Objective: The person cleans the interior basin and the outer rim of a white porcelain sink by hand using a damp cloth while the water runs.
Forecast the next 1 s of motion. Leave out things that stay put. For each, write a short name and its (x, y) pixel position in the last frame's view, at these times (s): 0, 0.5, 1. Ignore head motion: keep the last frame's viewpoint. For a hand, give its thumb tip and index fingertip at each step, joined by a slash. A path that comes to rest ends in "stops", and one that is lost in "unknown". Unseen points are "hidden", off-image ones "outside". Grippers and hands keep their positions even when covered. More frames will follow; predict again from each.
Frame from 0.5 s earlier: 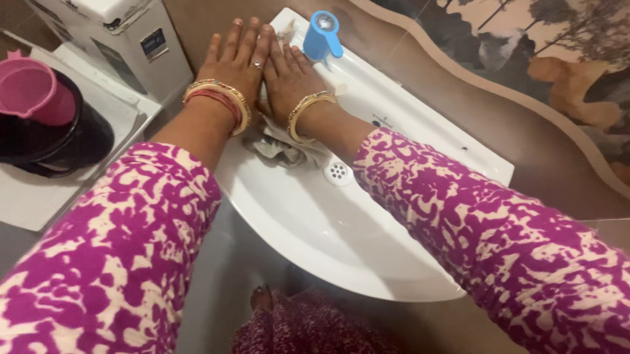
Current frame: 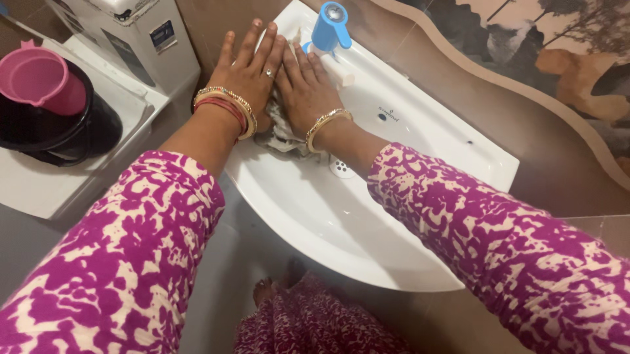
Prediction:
crumpled off-white cloth: (283, 130) (283, 129) (323, 119)
left hand: (262, 117)/(279, 35) (257, 140)/(274, 60) (257, 103)/(273, 49)
right hand: (284, 101)/(280, 60) (286, 114)/(283, 59) (261, 117)/(263, 62)

